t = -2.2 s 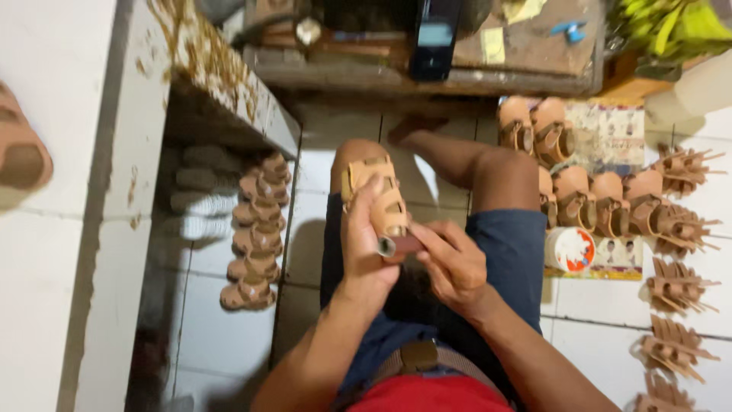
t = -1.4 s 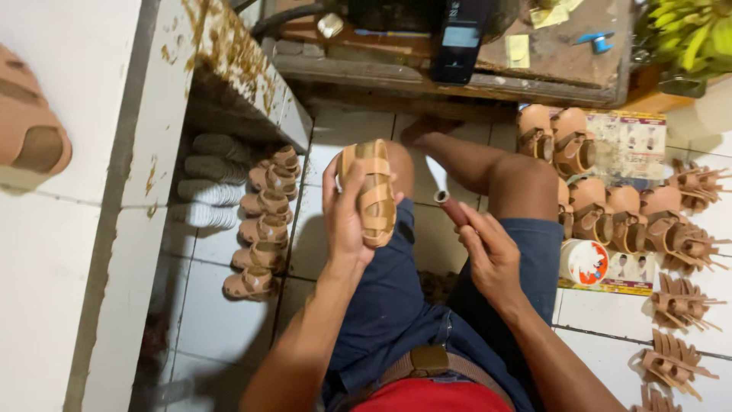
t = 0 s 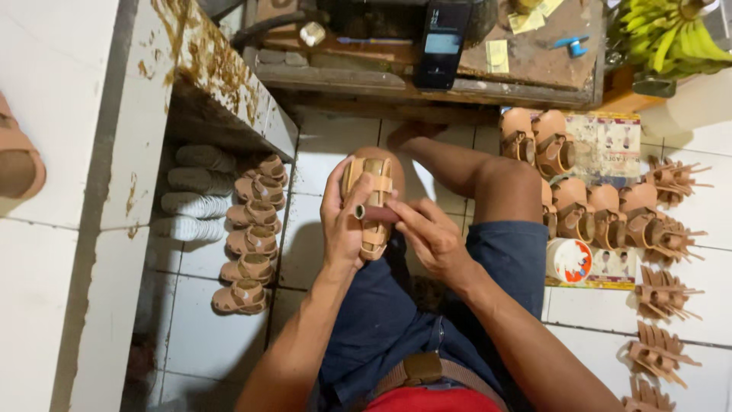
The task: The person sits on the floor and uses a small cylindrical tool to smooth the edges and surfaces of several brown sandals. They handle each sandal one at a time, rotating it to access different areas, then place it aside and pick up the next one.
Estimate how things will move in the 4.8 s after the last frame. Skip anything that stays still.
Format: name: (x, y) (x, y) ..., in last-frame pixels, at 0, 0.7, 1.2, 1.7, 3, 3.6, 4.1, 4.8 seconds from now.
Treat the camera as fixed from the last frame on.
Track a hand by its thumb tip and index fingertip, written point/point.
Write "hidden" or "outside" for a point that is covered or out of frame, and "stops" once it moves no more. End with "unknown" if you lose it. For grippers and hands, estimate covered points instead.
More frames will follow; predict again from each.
dark red cylindrical tube tool: (383, 214) (387, 215) (407, 195) (422, 188) (470, 298) (415, 277) (573, 203) (579, 231)
small brown strapped sandal: (371, 206) (373, 209) (371, 209) (371, 210) (421, 234) (351, 218) (248, 185) (258, 177)
left hand: (364, 177)/(355, 155) (369, 179)/(361, 156) (369, 183)/(361, 159) (369, 181)/(362, 159) (345, 183)/(424, 191) (348, 236)/(328, 196) (233, 170)/(223, 176) (248, 155)/(232, 176)
right hand: (413, 224)/(404, 203) (417, 224)/(410, 202) (420, 205)/(416, 182) (426, 198)/(423, 175) (439, 263)/(459, 233) (404, 247)/(413, 214) (542, 197)/(536, 187) (545, 226)/(540, 212)

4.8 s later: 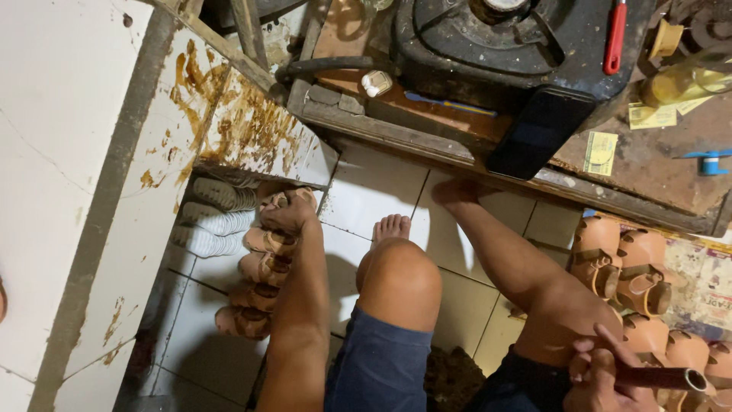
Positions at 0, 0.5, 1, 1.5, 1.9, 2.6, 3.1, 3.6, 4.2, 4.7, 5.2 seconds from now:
dark red cylindrical tube tool: (652, 378) (642, 362) (605, 328) (729, 339) (701, 289) (563, 410) (497, 321) (437, 340) (472, 340) (466, 339) (448, 330)
small brown strapped sandal: (288, 206) (288, 203) (295, 192) stops
small brown strapped sandal: (643, 270) (643, 270) (643, 270) (643, 270) (664, 263) (456, 327) (412, 286) (415, 285) (415, 289) (419, 291) (421, 294)
left hand: (281, 179)/(261, 199) (290, 174)/(258, 195) (406, 292)/(408, 252) outside/(430, 382) (410, 401)/(419, 367) (439, 336)/(471, 296) (419, 277)/(432, 252) (429, 276)/(439, 259) (431, 279)/(440, 267) (433, 282)/(442, 270) (436, 286)/(445, 266)
right hand: (607, 353)/(605, 332) (596, 343)/(594, 324) (576, 325)/(586, 304) (692, 320)/(681, 307) (667, 274)/(677, 268) (526, 406)/(538, 359) (501, 354)/(499, 318) (453, 356)/(451, 334) (476, 353)/(479, 332) (470, 354)/(473, 333) (460, 354)/(462, 333)

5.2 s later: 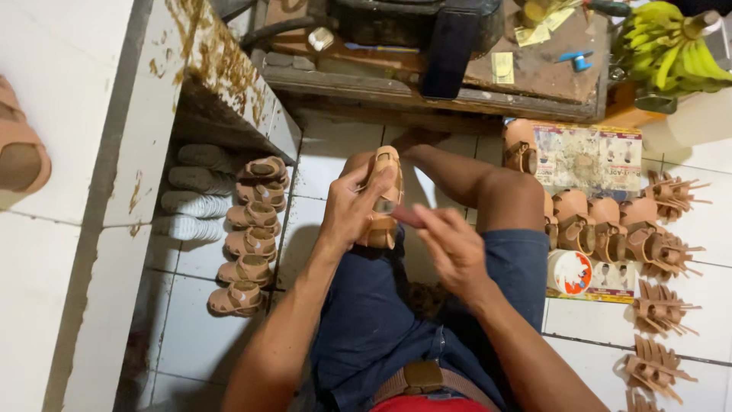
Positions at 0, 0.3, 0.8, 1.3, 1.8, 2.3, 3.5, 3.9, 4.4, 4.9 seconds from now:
dark red cylindrical tube tool: (407, 215) (414, 234) (418, 208) (414, 191) (397, 188) (388, 186) (402, 202) (397, 203) (408, 203) (421, 201)
small brown strapped sandal: (382, 198) (379, 198) (377, 197) (379, 200) (379, 200) (377, 201) (381, 219) stops
left hand: (388, 171)/(395, 166) (385, 172)/(393, 169) (373, 169)/(389, 176) (375, 172)/(389, 175) (377, 170)/(387, 172) (374, 168)/(388, 174) (402, 227)/(411, 187) (400, 226)/(407, 188) (398, 226)/(407, 190) (397, 228)/(403, 194)
right hand: (421, 235)/(417, 211) (424, 242)/(420, 216) (425, 224)/(423, 199) (421, 211)/(418, 186) (415, 213)/(414, 187) (409, 213)/(408, 189) (421, 219)/(418, 193) (420, 219)/(417, 196) (421, 215)/(416, 191) (426, 214)/(421, 191)

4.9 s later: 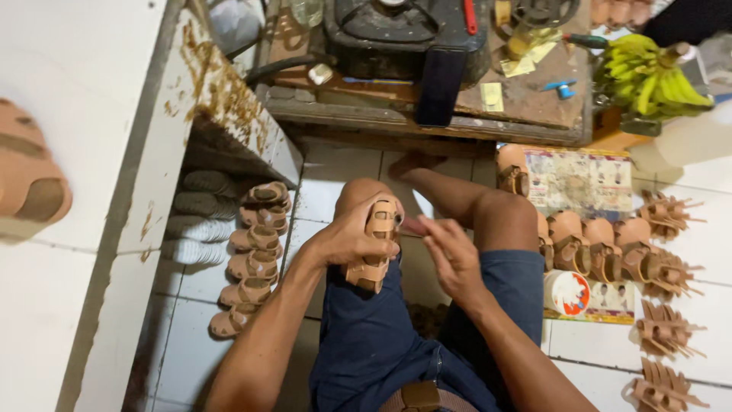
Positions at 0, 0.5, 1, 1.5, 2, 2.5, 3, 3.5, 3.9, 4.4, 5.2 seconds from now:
dark red cylindrical tube tool: (417, 225) (434, 220) (422, 229) (405, 235) (421, 237) (413, 234) (417, 232) (420, 234) (424, 238) (417, 239) (452, 208)
small brown strapped sandal: (375, 244) (381, 213) (393, 222) (395, 222) (393, 225) (384, 229) (383, 237) (384, 240) (382, 239) (377, 231) (435, 275)
left hand: (394, 252)/(400, 219) (401, 248)/(402, 196) (408, 256)/(410, 205) (409, 255)/(411, 207) (407, 252)/(409, 202) (396, 253)/(399, 202) (394, 255)/(400, 208) (395, 257)/(403, 211) (395, 255)/(404, 211) (395, 252)/(396, 201) (446, 263)/(421, 218)
right hand: (423, 239)/(417, 217) (435, 235)/(433, 211) (428, 242)/(425, 218) (426, 247)/(423, 224) (428, 247)/(424, 224) (419, 243)/(415, 218) (427, 246)/(421, 223) (431, 249)/(426, 224) (432, 249)/(428, 223) (421, 252)/(420, 228) (441, 231)/(438, 213)

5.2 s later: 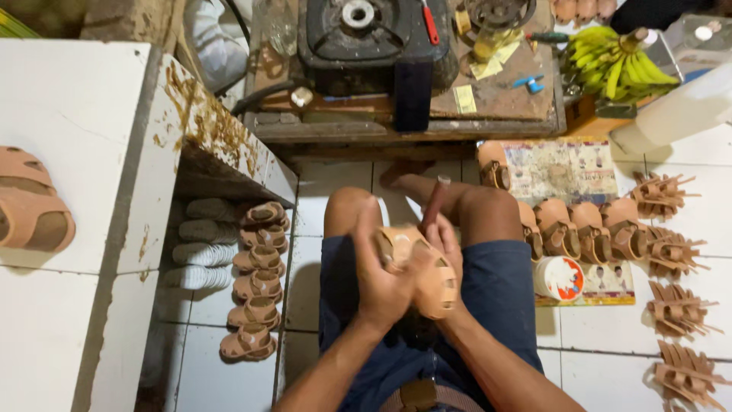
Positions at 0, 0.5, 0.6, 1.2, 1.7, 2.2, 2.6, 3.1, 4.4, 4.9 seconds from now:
dark red cylindrical tube tool: (433, 207) (400, 268) (381, 277) (405, 265) (417, 270) (417, 243) (375, 260) (390, 257) (374, 248) (392, 243)
small brown strapped sandal: (420, 270) (359, 250) (362, 250) (357, 250) (354, 253) (345, 240) (351, 238) (351, 237) (353, 243) (352, 246)
left hand: (421, 254)/(396, 216) (349, 224)/(359, 221) (352, 223)/(361, 222) (346, 222)/(358, 220) (339, 227)/(352, 224) (326, 217)/(326, 203) (345, 213)/(329, 196) (344, 212)/(330, 195) (346, 218)/(339, 197) (349, 223)/(342, 201)
right hand: (425, 230)/(422, 213) (408, 277)/(402, 254) (407, 284)/(399, 264) (418, 276)/(409, 256) (420, 278)/(412, 258) (425, 259)/(419, 236) (395, 268)/(383, 247) (404, 263)/(391, 244) (396, 255)/(383, 234) (402, 254)/(392, 233)

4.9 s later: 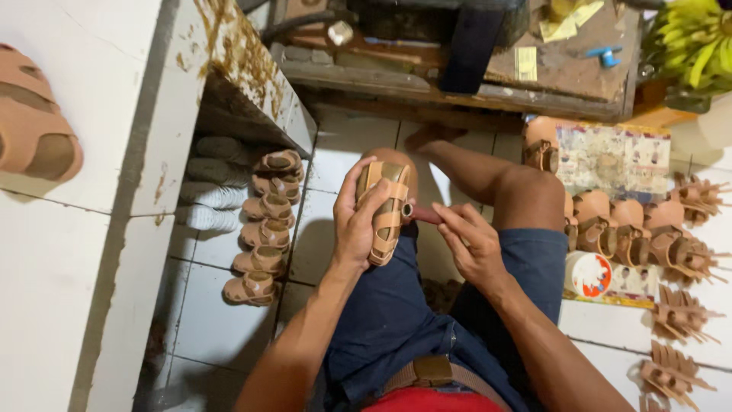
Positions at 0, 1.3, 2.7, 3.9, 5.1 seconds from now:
dark red cylindrical tube tool: (427, 214) (431, 195) (502, 262) (600, 219) (561, 181)
small brown strapped sandal: (384, 211) (389, 213) (417, 241) (263, 198) (284, 187)
left hand: (385, 186)/(378, 159) (391, 189)/(381, 160) (324, 194)/(384, 194) (253, 175)/(240, 190) (396, 255)/(384, 210)
right hand: (435, 226)/(430, 203) (438, 211)/(434, 187) (447, 268)/(464, 229) (568, 213)/(565, 198) (544, 184)/(544, 168)

